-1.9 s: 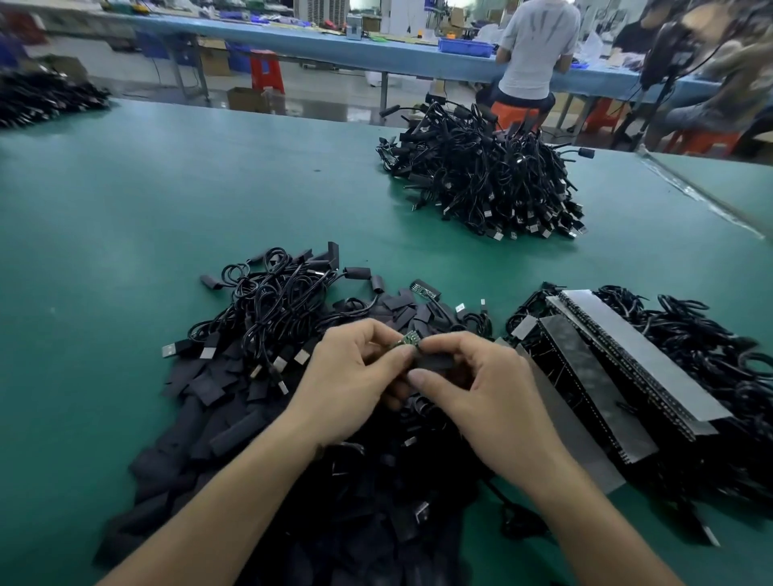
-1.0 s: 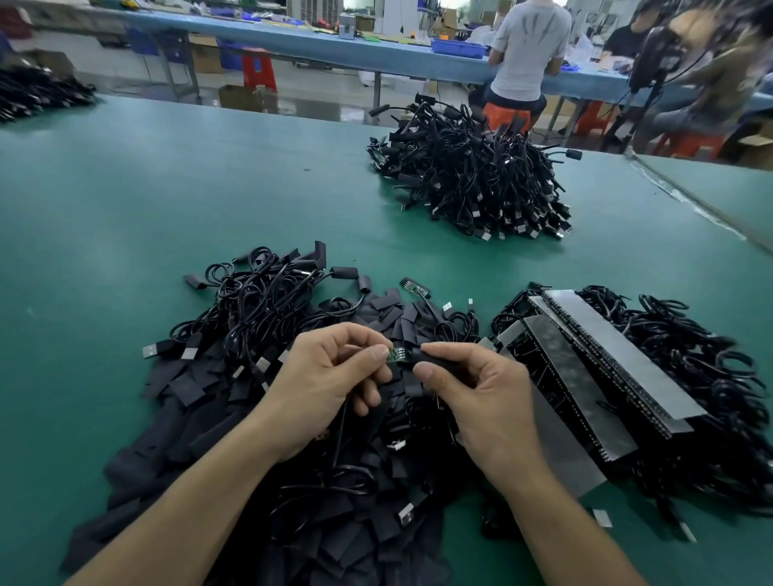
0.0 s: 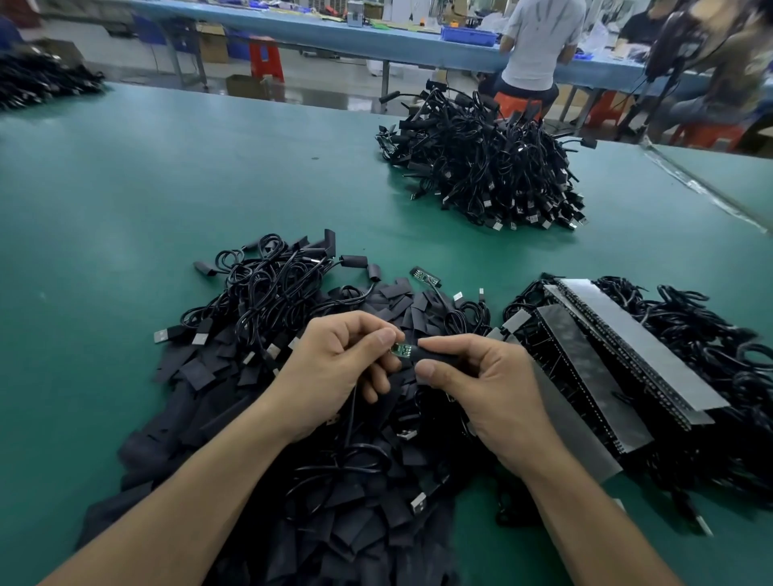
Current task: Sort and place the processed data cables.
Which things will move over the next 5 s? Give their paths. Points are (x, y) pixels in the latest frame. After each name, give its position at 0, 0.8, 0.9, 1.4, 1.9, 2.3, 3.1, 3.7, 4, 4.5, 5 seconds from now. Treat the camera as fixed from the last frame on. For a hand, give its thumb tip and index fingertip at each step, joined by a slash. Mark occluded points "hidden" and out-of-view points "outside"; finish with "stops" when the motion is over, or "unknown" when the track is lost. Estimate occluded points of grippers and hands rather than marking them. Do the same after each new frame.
black USB cable with circuit board: (343, 457) (348, 467) (352, 470) (372, 452) (381, 457) (380, 460) (384, 458) (384, 464) (318, 331) (307, 300) hidden
flat black sleeve: (432, 356) (435, 360) (435, 359) (442, 349) (441, 350) (433, 354) (426, 334) (426, 337) (319, 228) hidden hidden
black USB cable with circuit board: hidden hidden hidden hidden hidden hidden hidden (488, 488) (499, 488) (460, 394) (447, 383)
left hand: (388, 333)/(399, 343) (401, 350)/(413, 348) (409, 352)/(410, 347) (402, 351)/(403, 357) (398, 357)/(412, 353) (399, 358)/(412, 358) (406, 353)/(403, 355) (410, 355)/(401, 345) (312, 259)/(302, 243) (301, 288)/(285, 227) (412, 308)/(418, 332)
right hand: (411, 370)/(418, 341) (410, 367)/(415, 345) (413, 362)/(418, 343) (419, 360)/(431, 334) (422, 359)/(431, 343) (411, 364)/(420, 349) (428, 351)/(441, 316) (445, 337)/(443, 331) (430, 378)/(443, 368) (499, 292)/(508, 301) (442, 320)/(436, 313)

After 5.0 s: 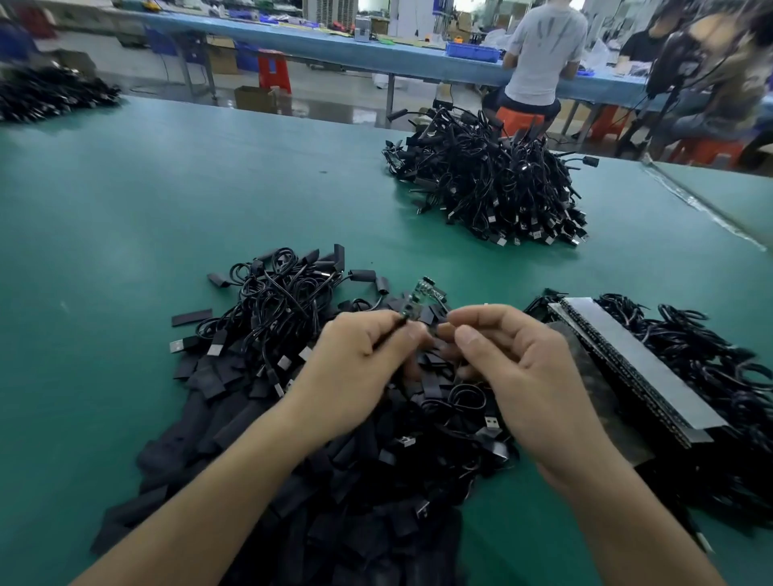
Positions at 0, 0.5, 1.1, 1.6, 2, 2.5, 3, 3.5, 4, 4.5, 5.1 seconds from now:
black USB cable with circuit board: (457, 399) (332, 446) (344, 465) (345, 471) (347, 470) (349, 472) (352, 470) (350, 468) (352, 472) (352, 472) (346, 463)
flat black sleeve: hidden hidden (465, 361) (478, 361) (460, 375) (440, 378) (441, 360) (423, 345) (420, 353) (436, 355) (445, 357)
left hand: (422, 324)/(428, 348) (380, 302)/(393, 342) (395, 325)/(400, 342) (386, 333)/(398, 360) (405, 340)/(412, 363) (411, 366)/(409, 350) (400, 366)/(399, 344) (377, 336)/(390, 328) (406, 354)/(409, 339) (387, 341)/(387, 333) (380, 344)/(398, 344)
right hand: (451, 337)/(446, 331) (432, 370)/(424, 349) (456, 354)/(458, 341) (457, 354)/(468, 331) (431, 366)/(432, 351) (413, 386)/(418, 350) (436, 350)/(434, 322) (437, 330)/(420, 319) (414, 368)/(410, 340) (418, 366)/(426, 336) (422, 366)/(429, 343)

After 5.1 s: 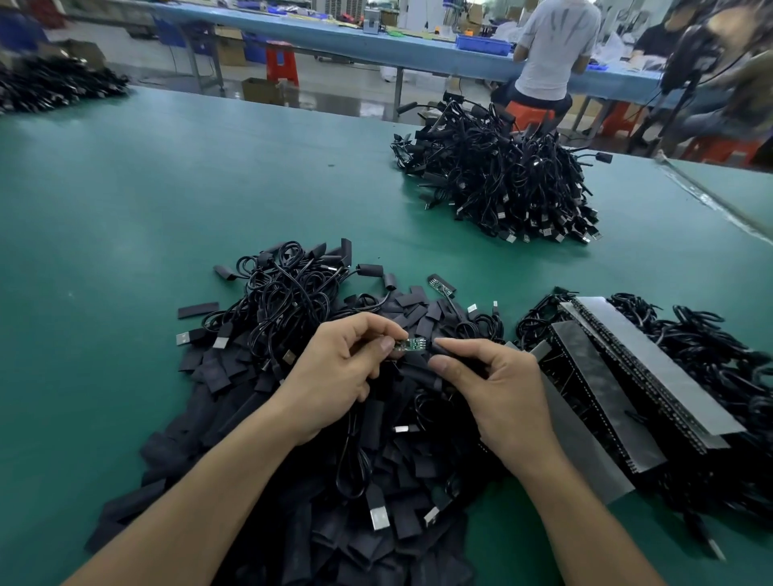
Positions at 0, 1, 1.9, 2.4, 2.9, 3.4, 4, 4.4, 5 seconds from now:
black USB cable with circuit board: (350, 459) (350, 458) (348, 458) (350, 468) (349, 471) (349, 470) (348, 471) (347, 469) (394, 356)
flat black sleeve: (452, 354) (446, 362) (432, 362) (430, 362) (433, 366) (433, 367) (427, 353) (416, 348) (483, 292)
left hand: (386, 340)/(404, 340) (387, 340)/(407, 347) (401, 348)/(388, 355) (400, 356)/(392, 345) (398, 360)/(397, 350) (398, 361)/(397, 351) (396, 357)/(394, 350) (394, 354)/(390, 346) (428, 363)/(417, 338)
right hand: (428, 363)/(435, 340) (422, 371)/(429, 350) (419, 371)/(423, 348) (415, 372)/(420, 347) (418, 374)/(422, 352) (418, 374)/(419, 353) (420, 363)/(436, 329) (418, 367)/(431, 329) (493, 300)/(510, 299)

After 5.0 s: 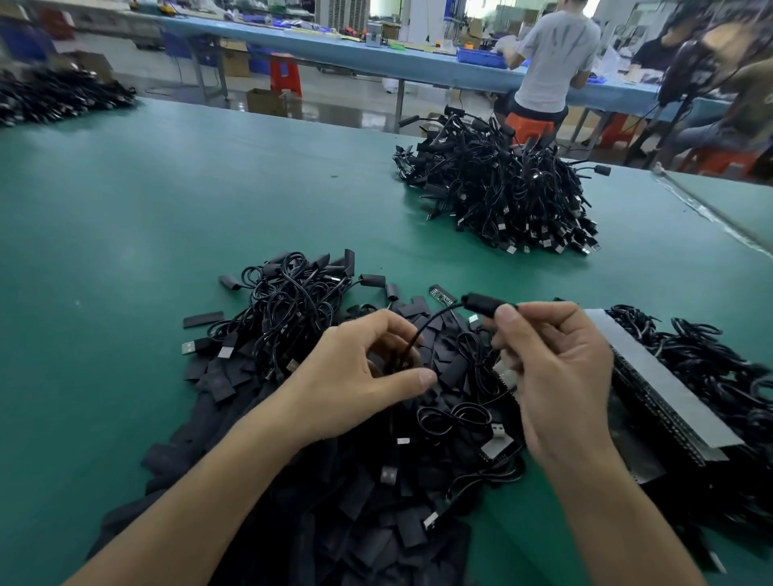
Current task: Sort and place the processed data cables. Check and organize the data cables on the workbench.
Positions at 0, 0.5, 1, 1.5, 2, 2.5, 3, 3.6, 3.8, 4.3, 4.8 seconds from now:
black USB cable with circuit board: (399, 369) (325, 335) hidden hidden hidden hidden hidden hidden hidden hidden hidden
black USB cable with circuit board: (452, 419) (447, 426) (524, 276) (390, 294) (359, 316) (372, 345) (373, 359) (383, 353) (384, 348) (383, 350) (370, 347)
flat black sleeve: hidden hidden hidden hidden hidden hidden (469, 395) (432, 375) (433, 361) (452, 370) (463, 381)
left hand: (432, 375)/(421, 351) (327, 288)/(286, 248) (400, 324)/(397, 307) (414, 323)/(414, 332) (382, 287)/(321, 306) (413, 338)/(399, 355) (403, 350)/(405, 373) (419, 345)/(425, 357) (423, 344)/(428, 345) (424, 361)/(419, 345) (407, 344)/(404, 345)
right hand: (496, 314)/(513, 313) (436, 455)/(428, 405) (517, 293)/(511, 283) (420, 371)/(425, 325) (467, 341)/(458, 333) (448, 405)/(449, 379) (488, 412)/(454, 391) (440, 379)/(435, 366) (441, 368)/(435, 359) (425, 382)/(418, 356) (450, 388)/(450, 357)

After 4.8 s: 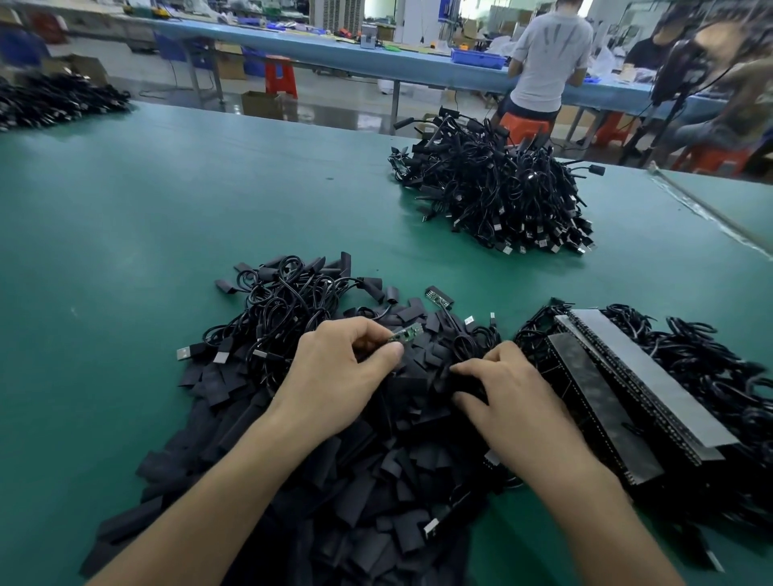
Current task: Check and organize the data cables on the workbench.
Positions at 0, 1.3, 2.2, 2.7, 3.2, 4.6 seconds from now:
black USB cable with circuit board: (365, 350) (367, 360) (369, 352) (369, 347) (375, 352) (378, 363)
flat black sleeve: (459, 383) (412, 372) (432, 361) (456, 359) (465, 357) (454, 376)
left hand: (401, 347)/(399, 348) (402, 362)/(397, 353) (415, 356)/(405, 342) (401, 340)/(407, 342) (405, 346)/(414, 352) (418, 372)/(420, 366)
right hand: (446, 390)/(445, 359) (415, 381)/(408, 368) (431, 359)/(438, 353) (429, 376)/(436, 345) (438, 376)/(445, 345) (426, 392)/(425, 360)

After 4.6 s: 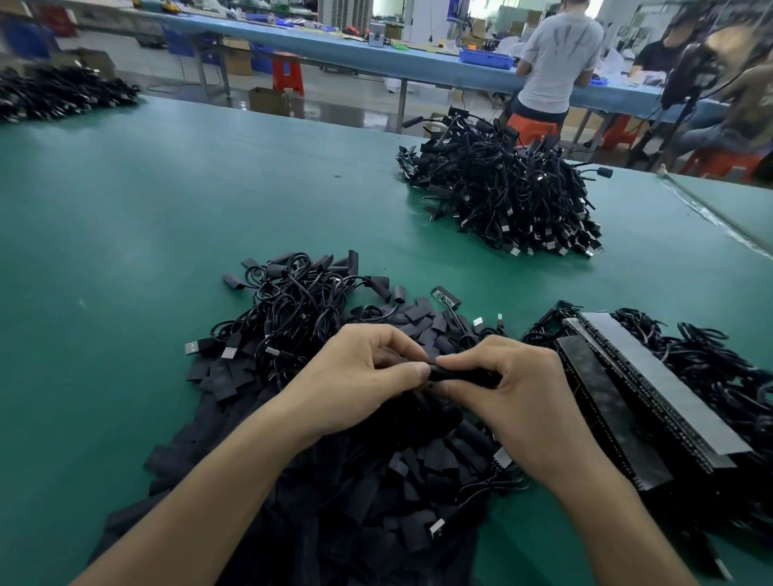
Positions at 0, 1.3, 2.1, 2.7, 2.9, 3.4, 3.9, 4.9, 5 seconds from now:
black USB cable with circuit board: (386, 360) (381, 356) (381, 346) (364, 317) (345, 323) hidden hidden hidden hidden
flat black sleeve: (461, 375) (436, 357) (432, 344) (381, 265) (379, 285) stops
black USB cable with circuit board: (483, 347) (483, 347) (483, 347) (483, 347) (483, 347) (461, 352) (424, 369) (424, 389) (424, 391)
long silver strip with black cables: (662, 382) (662, 382) (662, 382) (662, 382) (662, 382) (662, 382) (662, 382) (662, 382) (643, 373)
left hand: (426, 370)/(428, 364) (409, 365)/(406, 357) (412, 346)/(402, 337) (374, 275)/(359, 310) (330, 284)/(319, 252) (351, 298)/(345, 281) (416, 379)/(421, 354) (410, 371)/(418, 361) (410, 371)/(418, 361)
right hand: (433, 390)/(433, 358) (436, 367)/(450, 324) (448, 343)/(455, 337) (501, 341)/(494, 326) (483, 405)/(496, 384) (466, 408)/(454, 371) (448, 419)/(412, 400) (573, 348)/(550, 313) (605, 356)/(590, 311)

